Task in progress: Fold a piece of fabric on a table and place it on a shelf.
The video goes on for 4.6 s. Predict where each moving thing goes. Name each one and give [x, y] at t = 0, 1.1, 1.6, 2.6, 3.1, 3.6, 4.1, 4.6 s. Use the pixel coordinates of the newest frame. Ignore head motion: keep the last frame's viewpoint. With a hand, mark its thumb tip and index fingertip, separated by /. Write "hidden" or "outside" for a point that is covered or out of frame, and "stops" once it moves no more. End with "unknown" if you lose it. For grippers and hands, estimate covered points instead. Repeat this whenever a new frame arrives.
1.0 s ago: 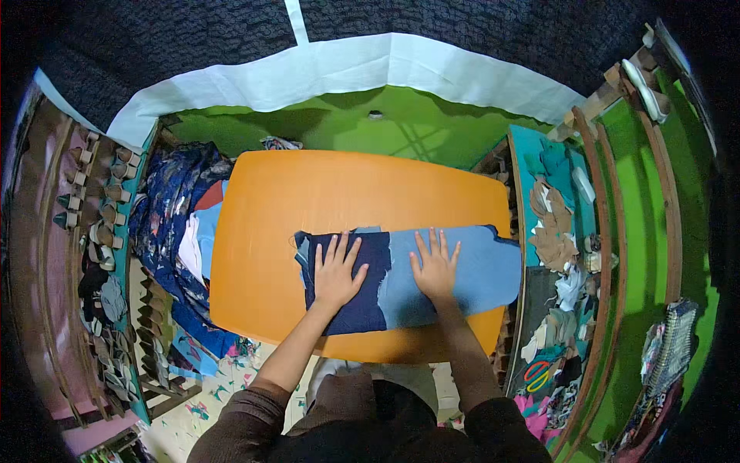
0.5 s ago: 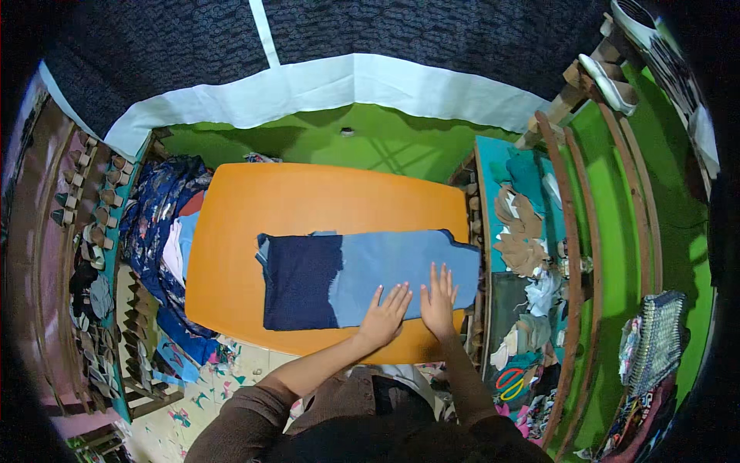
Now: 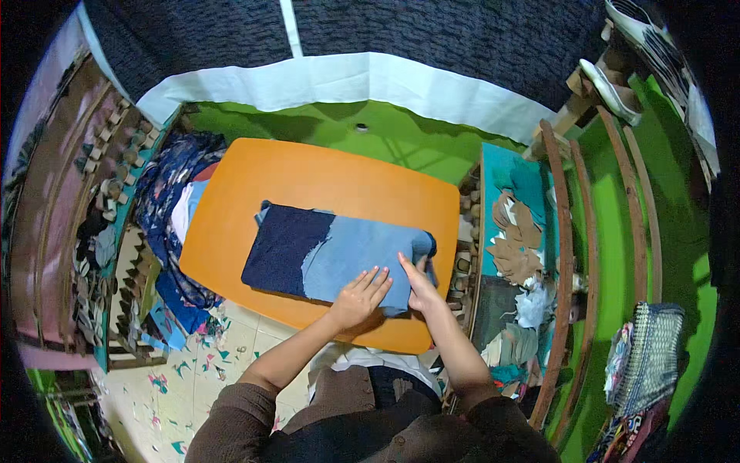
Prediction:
navy and light blue fabric: [334, 258] [317, 265] [312, 241] [304, 233] [308, 233] [346, 235] [338, 241] [336, 239]
left hand: [375, 299]/[387, 279] [368, 323]/[374, 296] [317, 304]/[338, 295] [298, 286]/[300, 291] [298, 190]/[288, 164] [322, 195]/[307, 167] [305, 190]/[304, 201] [301, 205]/[301, 196]
right hand: [399, 255]/[410, 252] [389, 247]/[394, 239] [374, 267]/[376, 273] [344, 278]/[360, 270] [345, 296]/[350, 294] [397, 277]/[418, 276] [393, 277]/[407, 273] [387, 274]/[419, 264]

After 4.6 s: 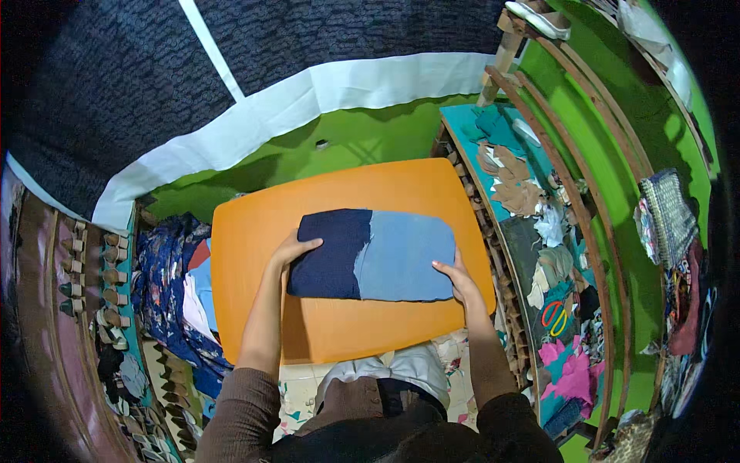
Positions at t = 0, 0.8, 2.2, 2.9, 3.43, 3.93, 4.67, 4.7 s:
navy and light blue fabric: [372, 256] [399, 300] [619, 240] [660, 202] [680, 201] [671, 212] stops
left hand: [322, 241]/[313, 232] [350, 284]/[340, 266] [546, 251]/[549, 230] [647, 197]/[643, 194] [682, 193]/[680, 186] [677, 179]/[672, 165] [663, 214]/[663, 198] [664, 215]/[664, 199]
right hand: [433, 264]/[451, 242] [453, 325]/[462, 307] [666, 238]/[657, 223] [690, 201]/[686, 193] [695, 210]/[695, 206] [661, 197]/[665, 188] [667, 220]/[673, 214] [666, 221]/[672, 214]

